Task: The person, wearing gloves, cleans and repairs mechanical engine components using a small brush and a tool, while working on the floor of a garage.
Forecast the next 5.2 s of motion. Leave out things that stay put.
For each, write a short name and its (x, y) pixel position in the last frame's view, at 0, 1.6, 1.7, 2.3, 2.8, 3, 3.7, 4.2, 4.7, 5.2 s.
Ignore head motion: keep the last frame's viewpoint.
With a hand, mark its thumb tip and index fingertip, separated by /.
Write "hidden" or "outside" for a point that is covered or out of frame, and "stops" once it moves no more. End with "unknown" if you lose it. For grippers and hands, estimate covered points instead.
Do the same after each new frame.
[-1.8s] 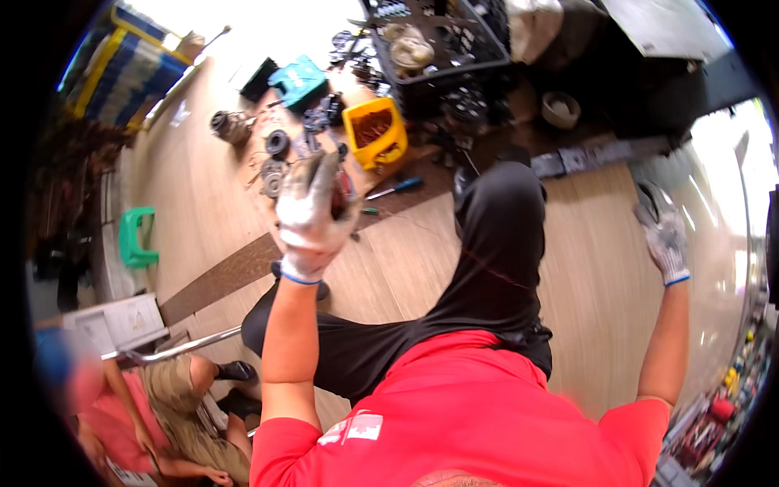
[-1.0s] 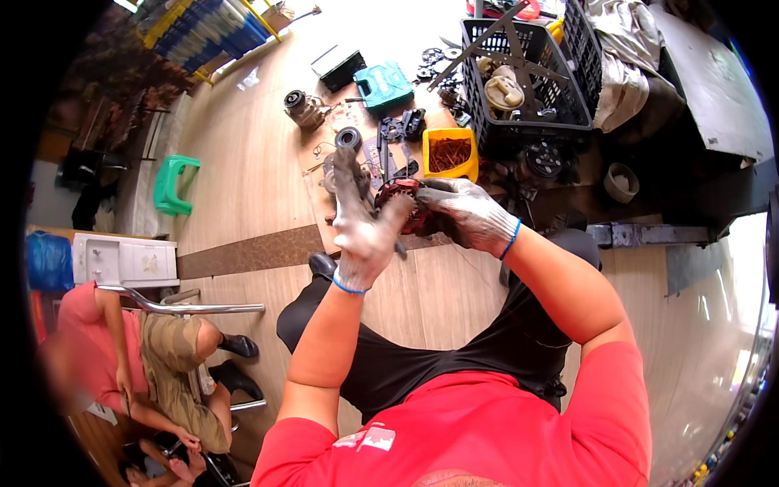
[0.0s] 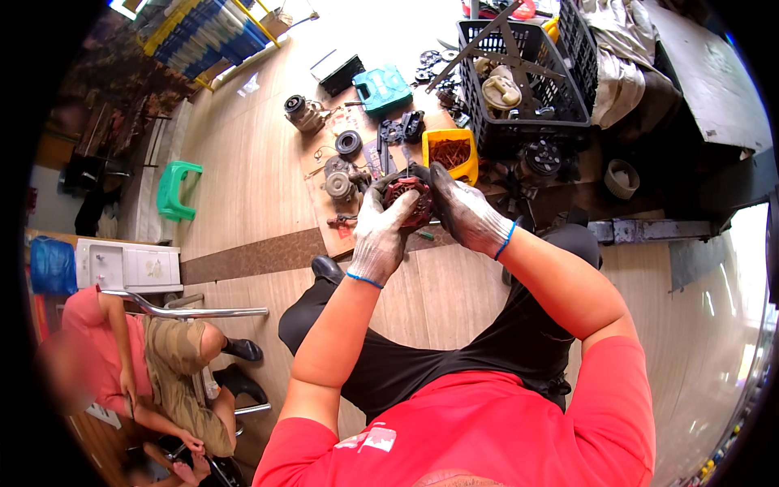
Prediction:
red copper-wound motor rotor: (408, 201) (339, 185) (356, 194) (365, 187) (369, 182) (373, 175) (396, 190) (401, 190) (367, 193) (372, 191)
left hand: (405, 191)/(400, 176) (327, 177)/(323, 159) (348, 187)/(338, 163) (359, 176)/(349, 160) (366, 160)/(374, 152) (352, 155)/(357, 145) (386, 171)/(387, 163) (387, 173)/(383, 158) (363, 178)/(362, 166) (369, 176)/(361, 163)
right hand: (434, 167)/(410, 182) (427, 243)/(415, 220) (418, 230)/(408, 206) (412, 217)/(407, 226) (545, 300)/(542, 288) (638, 336)/(637, 330) (679, 439)/(685, 436) (530, 175)/(541, 126) (381, 194)/(373, 204) (395, 213)/(408, 215)

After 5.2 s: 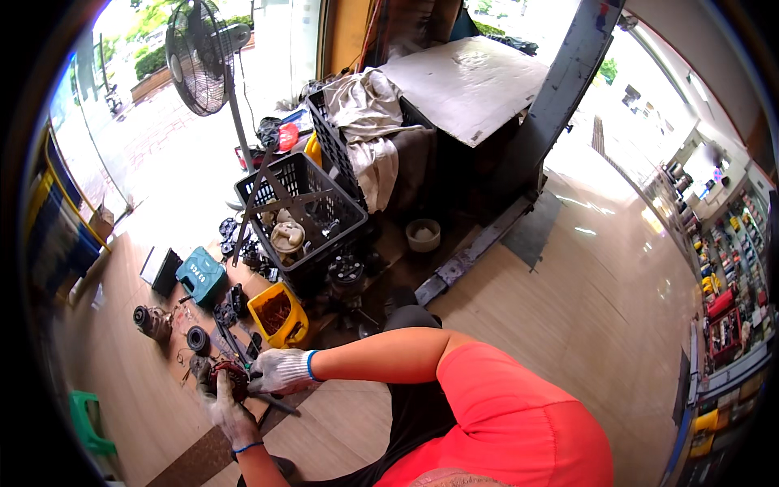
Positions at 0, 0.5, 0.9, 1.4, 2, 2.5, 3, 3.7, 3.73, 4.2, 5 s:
red copper-wound motor rotor: (228, 380) (231, 385) (205, 391) (225, 382) (225, 383) (223, 386) (204, 391) (210, 382) (206, 385) (224, 374) (247, 384)
left hand: (218, 370)/(209, 361) (221, 376)/(212, 362) (179, 385)/(186, 372) (206, 381)/(210, 368) (204, 378)/(209, 367) (208, 379)/(204, 369) (191, 383)/(181, 373) (195, 378)/(184, 372) (195, 378)/(184, 372) (213, 364)/(204, 356) (235, 375)/(225, 363)
right hand: (250, 389)/(262, 385) (269, 358)/(264, 354) (276, 394)/(276, 388) (248, 393)/(243, 368) (242, 394)/(251, 386) (246, 389)/(251, 385) (246, 398)/(253, 404) (346, 415)/(354, 420) (358, 416)/(361, 420) (523, 337)/(527, 335) (511, 259)/(516, 242)

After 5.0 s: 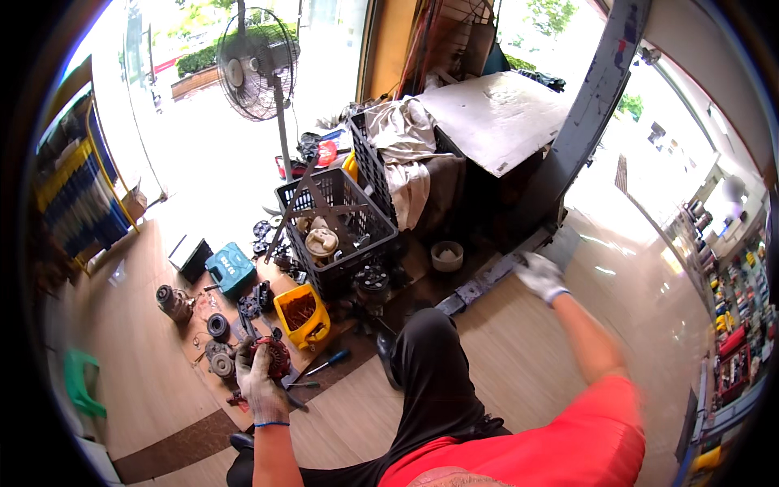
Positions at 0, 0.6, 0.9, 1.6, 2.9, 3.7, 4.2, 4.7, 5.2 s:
red copper-wound motor rotor: (269, 358) (251, 360) (258, 358) (267, 365) (251, 363) (234, 362) (247, 360) (243, 358) (258, 354)
left hand: (260, 347)/(250, 338) (250, 351)/(241, 342) (247, 346)/(240, 339) (244, 351)/(245, 343) (224, 356)/(231, 348) (208, 358)/(211, 352) (225, 352)/(225, 345) (217, 356)/(219, 351) (232, 346)/(238, 343)
right hand: (520, 276)/(525, 262) (262, 348)/(262, 360) (285, 365)/(280, 359) (292, 348)/(293, 344) (285, 371)/(276, 373) (280, 386)/(285, 389) (266, 362)/(272, 377) (385, 401)/(372, 404) (553, 395)/(558, 391)

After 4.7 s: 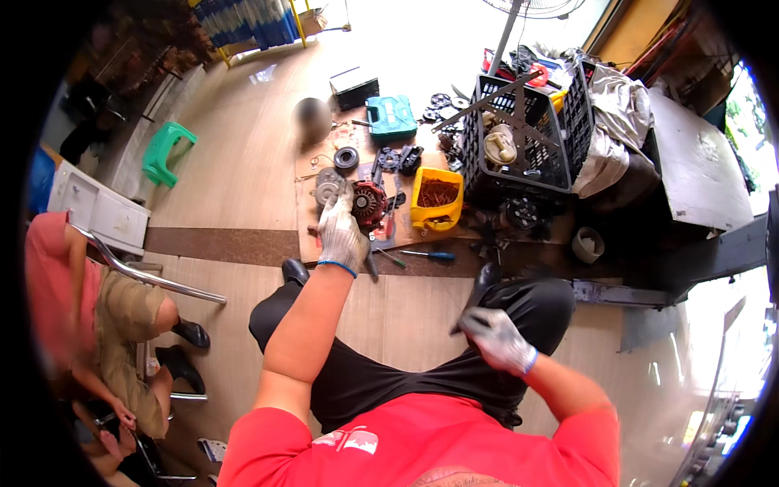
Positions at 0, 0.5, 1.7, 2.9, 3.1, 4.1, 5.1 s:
red copper-wound motor rotor: (366, 203) (388, 209) (382, 217) (386, 223) (369, 211) (365, 206) (376, 210)
left hand: (341, 185)/(346, 182) (367, 186)/(374, 187) (375, 196)/(377, 187) (377, 193)/(386, 190) (349, 182)/(365, 183) (343, 188)/(351, 180) (360, 187)/(373, 186)
right hand: (470, 336)/(458, 331) (561, 439)/(565, 439) (410, 231)/(409, 240) (422, 238)/(415, 232) (410, 247)/(407, 251) (395, 236)/(383, 227) (598, 482)/(600, 485)

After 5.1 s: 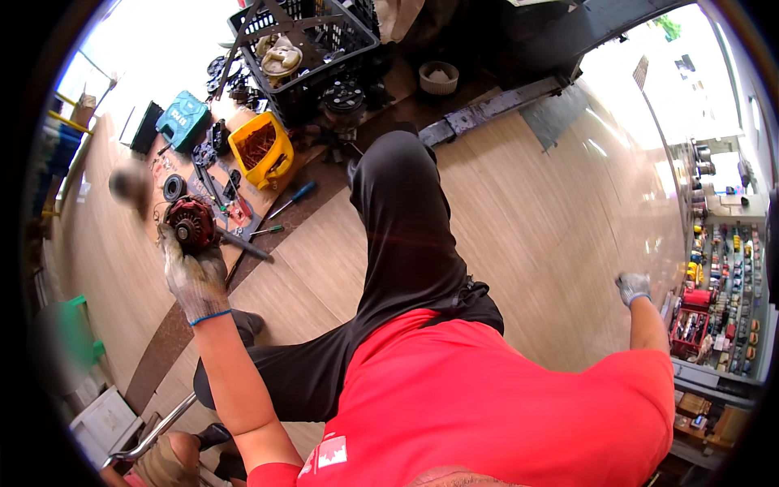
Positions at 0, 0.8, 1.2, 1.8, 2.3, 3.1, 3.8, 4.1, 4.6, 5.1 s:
red copper-wound motor rotor: (190, 225) (197, 220) (199, 234) (196, 232) (176, 242) (191, 231) (181, 236) (170, 232) (151, 245) (152, 251)
left hand: (159, 225)/(174, 209) (166, 224)/(172, 209) (172, 227)/(176, 215) (160, 223)/(175, 213) (143, 237)/(161, 219) (157, 234)/(161, 222) (153, 235)/(163, 223) (139, 236)/(147, 226) (123, 250)/(135, 238) (129, 250)/(140, 234)
right hand: (619, 283)/(623, 284) (225, 192)/(235, 167) (222, 213)/(224, 210) (238, 214)/(239, 210) (245, 211)/(237, 207) (212, 243)/(209, 209) (212, 246)/(220, 255) (209, 265)/(230, 281) (244, 291)/(270, 307) (259, 297)/(273, 283)

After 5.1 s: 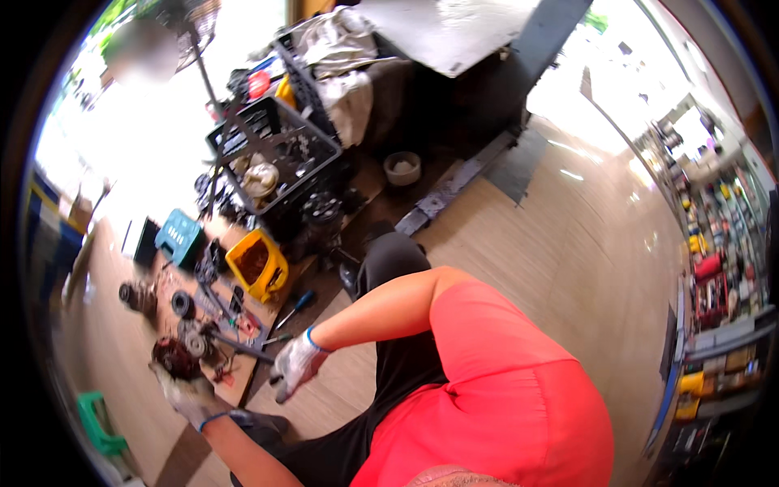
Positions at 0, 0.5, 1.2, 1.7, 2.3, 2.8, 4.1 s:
red copper-wound motor rotor: (175, 358) (203, 345) (207, 346) (207, 345) (198, 350) (175, 359) (201, 344)
left hand: (154, 355)/(161, 342) (173, 349)/(176, 340) (181, 344)/(182, 332) (185, 344)/(182, 331) (165, 349)/(178, 333) (150, 366)/(161, 349) (171, 347)/(174, 336)
right hand: (282, 396)/(292, 384) (231, 351)/(228, 337) (236, 352)/(232, 350) (232, 351)/(243, 357) (248, 340)/(251, 345) (263, 362)/(261, 369) (247, 352)/(257, 365)

